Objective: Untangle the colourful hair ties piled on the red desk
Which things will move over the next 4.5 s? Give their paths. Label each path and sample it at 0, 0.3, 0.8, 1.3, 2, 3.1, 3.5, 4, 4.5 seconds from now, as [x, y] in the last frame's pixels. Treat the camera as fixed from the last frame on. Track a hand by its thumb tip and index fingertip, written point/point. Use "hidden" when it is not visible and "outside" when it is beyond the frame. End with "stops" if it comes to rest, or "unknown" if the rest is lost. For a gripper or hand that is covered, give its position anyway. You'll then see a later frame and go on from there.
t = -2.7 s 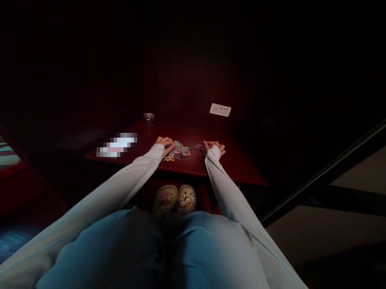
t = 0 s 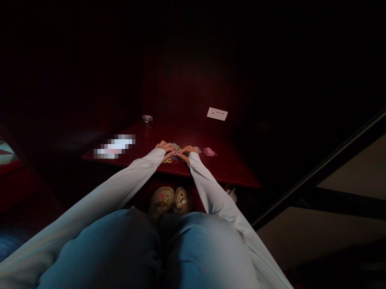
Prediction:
left hand: [175, 152]/[175, 154] [174, 151]/[175, 153] [174, 150]/[174, 153] [174, 150]/[174, 153] [166, 144]/[167, 138] [158, 149]/[165, 145] [164, 150]/[167, 149] [167, 152]/[168, 152] [168, 152]/[170, 149]
right hand: [175, 151]/[178, 154] [175, 153]/[176, 154] [174, 153]/[176, 155] [176, 152]/[177, 154] [193, 147]/[193, 146] [173, 151]/[173, 150] [174, 151]/[172, 149] [173, 151]/[173, 151] [175, 148]/[176, 149]

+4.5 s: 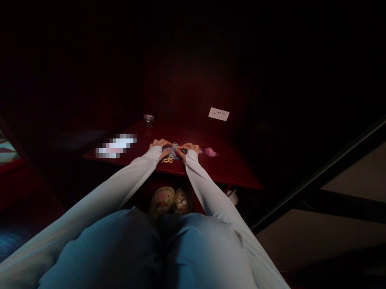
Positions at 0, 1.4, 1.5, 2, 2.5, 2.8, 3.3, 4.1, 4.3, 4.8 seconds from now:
pink hair tie: hidden hidden hidden [175, 150] [176, 150] [181, 147] [206, 150] hidden hidden hidden
right hand: [177, 148]/[177, 149] [173, 147]/[173, 151] [174, 147]/[174, 151] [175, 146]/[175, 150] [177, 146]/[176, 150] [181, 145]/[180, 149] [205, 146]/[205, 150] [172, 152]/[175, 153] [172, 153]/[175, 155] [169, 152]/[172, 150]

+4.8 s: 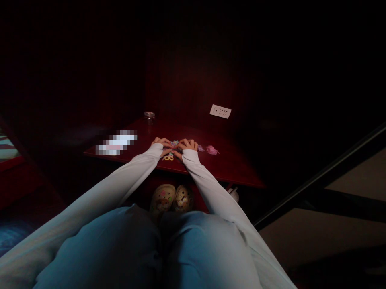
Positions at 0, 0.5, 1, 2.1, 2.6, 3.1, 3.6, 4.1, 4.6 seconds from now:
pink hair tie: [173, 149] [173, 149] [173, 148] [202, 147] hidden hidden hidden hidden hidden
right hand: [170, 150]/[173, 148] [170, 151]/[173, 148] [173, 150]/[173, 149] [202, 143]/[202, 146] [182, 153]/[181, 150] [181, 155]/[178, 156] [180, 154]/[178, 153] [176, 155]/[178, 156] [176, 155]/[178, 155]

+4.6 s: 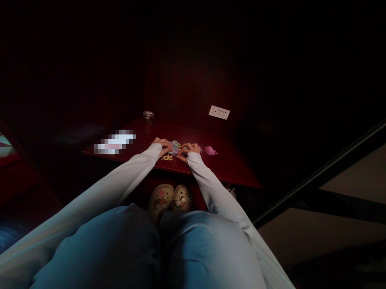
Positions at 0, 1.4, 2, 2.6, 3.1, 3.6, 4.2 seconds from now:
pink hair tie: hidden [180, 147] [191, 145] [208, 148] hidden hidden hidden
left hand: [170, 149]/[171, 151] [175, 147]/[173, 151] [175, 147]/[173, 150] [174, 147]/[173, 149] [174, 147]/[173, 149] [174, 147]/[172, 150] [168, 139]/[169, 144]
right hand: [174, 155]/[177, 155] [179, 148]/[178, 151] [191, 145]/[191, 147] [209, 147]/[210, 149] [204, 146]/[202, 150] [212, 147]/[210, 154] [226, 147]/[216, 152]

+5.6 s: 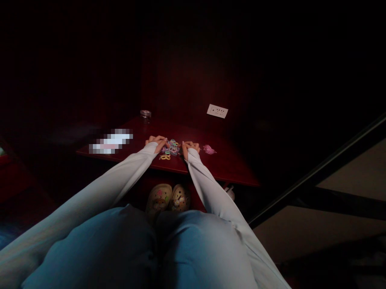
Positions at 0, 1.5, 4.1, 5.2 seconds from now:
left hand: [165, 139]/[168, 147] [168, 144]/[168, 147] [162, 143]/[165, 141] [161, 137]/[163, 139]
right hand: [181, 142]/[177, 147] [168, 146]/[168, 148] unknown

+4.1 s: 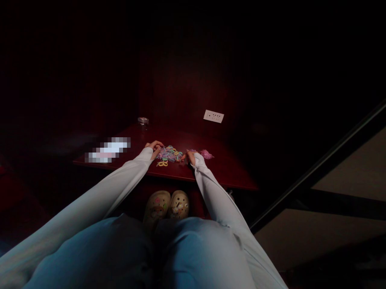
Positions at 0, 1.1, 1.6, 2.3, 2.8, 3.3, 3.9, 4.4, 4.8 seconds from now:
pile of colourful hair ties: [171, 155] [163, 153] [162, 153] [161, 153] [159, 154] [159, 154] [166, 155] stops
left hand: [159, 149]/[162, 147] [158, 144]/[160, 146] [157, 142]/[158, 144] [150, 146]/[154, 147] [151, 146]/[155, 147] [153, 147]/[157, 149] [166, 155]/[167, 152] stops

